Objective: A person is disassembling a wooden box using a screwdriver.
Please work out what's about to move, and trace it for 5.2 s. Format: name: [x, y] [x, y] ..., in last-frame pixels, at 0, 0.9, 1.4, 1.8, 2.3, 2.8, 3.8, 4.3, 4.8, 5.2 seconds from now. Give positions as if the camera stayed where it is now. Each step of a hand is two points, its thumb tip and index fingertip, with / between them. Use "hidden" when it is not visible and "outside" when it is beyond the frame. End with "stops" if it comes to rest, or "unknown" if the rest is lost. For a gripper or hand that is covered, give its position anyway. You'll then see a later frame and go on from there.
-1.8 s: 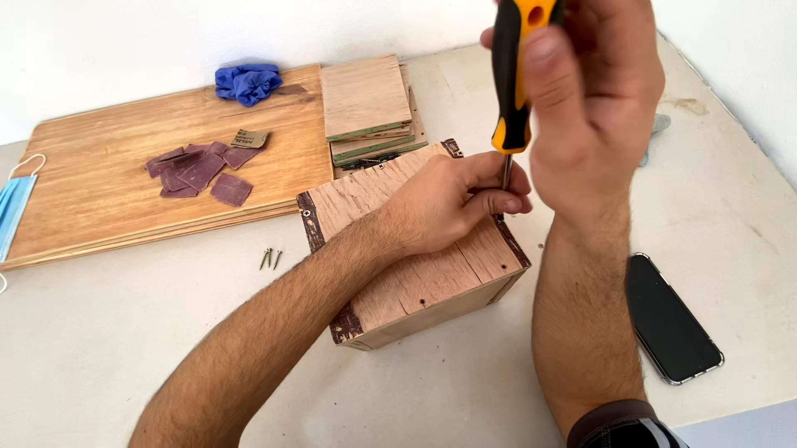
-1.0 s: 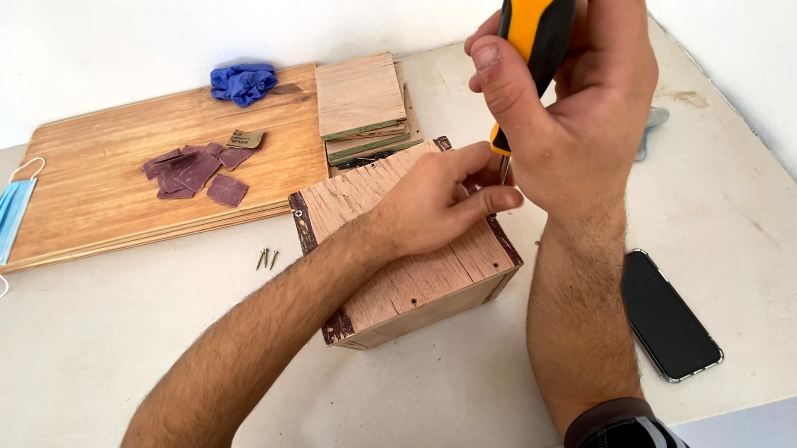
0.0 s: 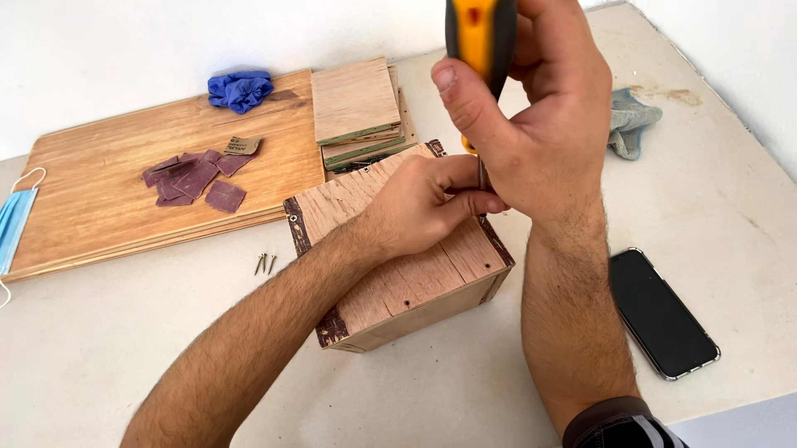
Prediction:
yellow and black screwdriver: [479, 68] [526, 97] [534, 126] [539, 155] [517, 173] [477, 171] [507, 90] [541, 75] [515, 73] [465, 180]
wooden box: [401, 259] [401, 259] [401, 259] [401, 259] [401, 259] [394, 245] [428, 272] [435, 272] [431, 258] [425, 227]
metal screw: [482, 219] hidden hidden hidden [254, 262] [260, 280] stops
left hand: [499, 200]/[500, 204] [502, 215]/[486, 213] [287, 186]/[288, 184] [254, 256]/[246, 255] [246, 246]/[253, 246] [295, 293]/[297, 218] [388, 382]/[350, 353] [422, 388]/[347, 311] [419, 364]/[345, 302] [408, 329]/[345, 269]
right hand: [448, 65]/[480, 6] [545, 29]/[560, 5] [594, 63]/[544, 37] [577, 93]/[525, 76] [562, 131]/[511, 100] [463, 120]/[465, 42] [562, 50]/[519, 59] [601, 47]/[567, 7] [570, 16]/[524, 15] [487, 159]/[469, 57]

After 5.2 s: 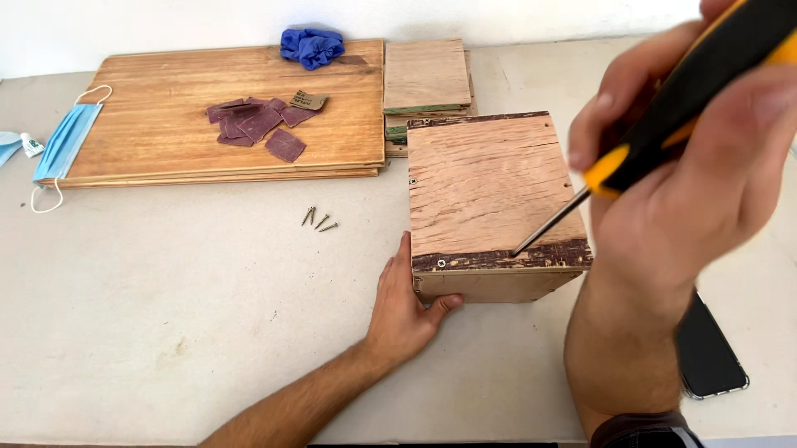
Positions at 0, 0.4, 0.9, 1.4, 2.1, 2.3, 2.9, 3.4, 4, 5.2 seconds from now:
yellow and black screwdriver: [660, 124] [535, 130] [499, 111] [461, 125] [459, 142] [491, 136] [462, 151] [485, 128] [458, 136] [455, 119]
wooden box: [492, 205] [414, 175] stops
left hand: [457, 298]/[401, 232] [415, 255]/[442, 236] [452, 236]/[461, 239] [450, 250]/[456, 251] [451, 256]/[450, 250] [460, 259]/[436, 249] [455, 270]/[424, 240] [461, 271]/[442, 246] [453, 260]/[463, 249] [448, 251]/[453, 256]
right hand: [758, 83]/[678, 15] [553, 138]/[549, 82] [493, 132]/[503, 86] [465, 169]/[455, 68] [502, 122]/[416, 76] [448, 195]/[507, 58] [501, 169]/[473, 54] [411, 178]/[505, 65] [474, 177]/[469, 44] [445, 205]/[494, 62]

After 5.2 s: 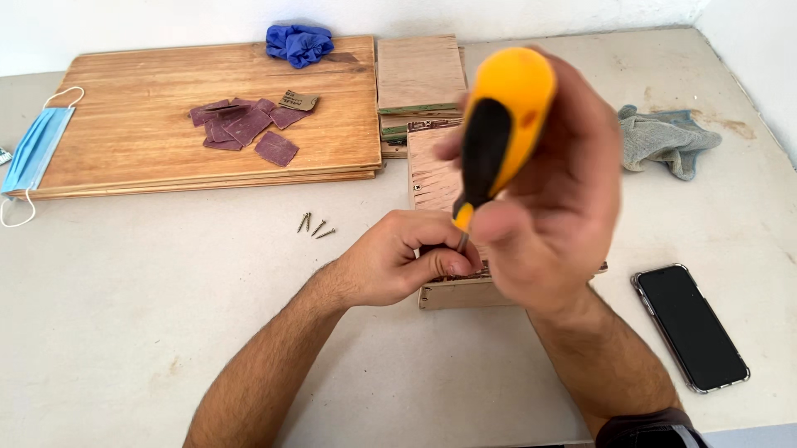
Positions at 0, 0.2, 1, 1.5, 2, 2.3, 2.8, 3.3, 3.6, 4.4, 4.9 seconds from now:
yellow and black screwdriver: [498, 134] [513, 149] [511, 153] [523, 137] [527, 145] [528, 145] [531, 134] [522, 143] [493, 128] [493, 129] [542, 132]
left hand: [469, 264]/[471, 268] [470, 271]/[472, 272] [467, 271]/[476, 270] [473, 269]/[473, 271] [471, 270]/[475, 270] [472, 270]/[483, 267] [472, 267]/[469, 268] [476, 278]/[454, 263] [470, 272]/[465, 274] [475, 280]/[459, 266] [478, 268]/[483, 272]
right hand: [492, 230]/[537, 70] [473, 194]/[550, 96] [568, 184]/[505, 75] [521, 175]/[568, 64] [476, 194]/[583, 79] [579, 141]/[497, 74] [519, 191]/[541, 77] [466, 198]/[518, 90] [524, 161]/[514, 48] [507, 186]/[556, 49] [521, 186]/[565, 83]

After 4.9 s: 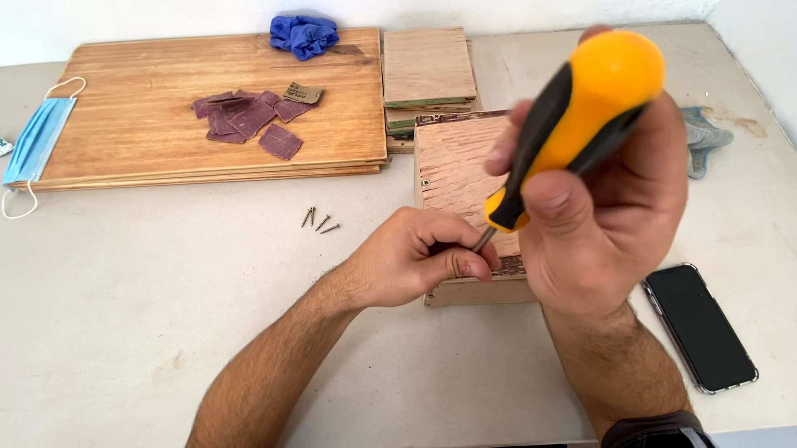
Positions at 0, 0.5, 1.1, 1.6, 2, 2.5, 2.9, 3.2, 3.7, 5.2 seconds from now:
yellow and black screwdriver: [567, 127] [561, 123] [547, 124] [543, 127] [538, 127] [554, 126] [562, 127] [517, 128] [526, 112] [685, 119]
left hand: [490, 266]/[494, 270] [491, 272]/[456, 264] [485, 269]/[473, 264] [480, 270]/[466, 262] [483, 272]/[476, 265] [487, 268]/[455, 266] [487, 277]/[459, 262] [490, 288]/[469, 259] [490, 284]/[467, 264] [337, 216]/[330, 212]
right hand: [544, 183]/[591, 76] [527, 172]/[605, 68] [546, 188]/[574, 92] [581, 167]/[534, 89] [525, 190]/[531, 124] [585, 170]/[537, 65] [497, 196]/[492, 103] [472, 204]/[487, 140] [474, 185]/[490, 105] [666, 152]/[641, 74]

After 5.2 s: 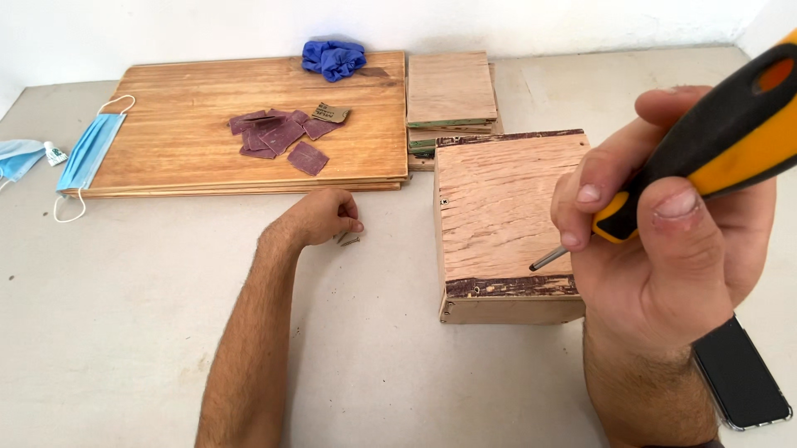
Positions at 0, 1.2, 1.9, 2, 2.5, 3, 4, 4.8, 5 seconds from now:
yellow and black screwdriver: [691, 156] outside outside outside [793, 139] [634, 142] [595, 163] [537, 138] [584, 153]
wooden box: [513, 227] [513, 227] [537, 242] [526, 248] [537, 272] [527, 221] [506, 196] stops
left hand: [358, 229]/[351, 226] [371, 209]/[369, 211] [411, 200]/[417, 180] [403, 233]/[405, 214] [512, 358]/[463, 276] [529, 295]/[517, 242] [513, 274]/[504, 270] [512, 269]/[489, 269] [518, 272]/[490, 271]
right hand: [671, 187]/[650, 111] outside [782, 150]/[753, 85] outside/[770, 92] [779, 152]/[705, 110] [567, 157]/[612, 116] [525, 207]/[597, 88] [509, 193]/[566, 55] [502, 200]/[633, 71]

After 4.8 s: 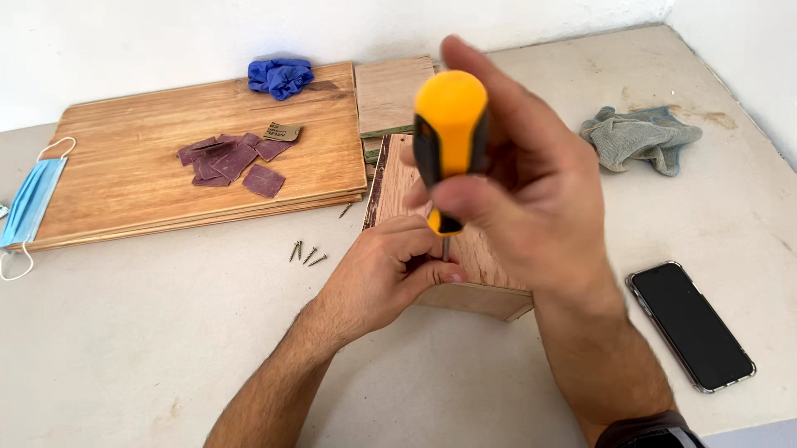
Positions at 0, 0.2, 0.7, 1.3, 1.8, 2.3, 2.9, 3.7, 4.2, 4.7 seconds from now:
yellow and black screwdriver: [448, 143] [488, 155] [472, 154] [445, 150] [443, 158] [439, 150] [437, 155] [449, 141] [439, 142] [462, 138]
left hand: [463, 270]/[442, 273] [469, 272]/[443, 274] [455, 268]/[462, 269] [452, 255]/[462, 263] [462, 265]/[455, 266] [459, 262]/[465, 256] [463, 266]/[458, 266] [452, 259]/[458, 269] [460, 263]/[450, 250] [457, 255]/[467, 259]
right hand: [428, 201]/[465, 58] [420, 210]/[518, 70] [411, 232]/[496, 87] [447, 171]/[459, 65] [470, 172]/[459, 65] [466, 168]/[466, 56] [454, 187]/[460, 62] [407, 205]/[482, 58] [407, 219]/[480, 63] [455, 181]/[501, 62]

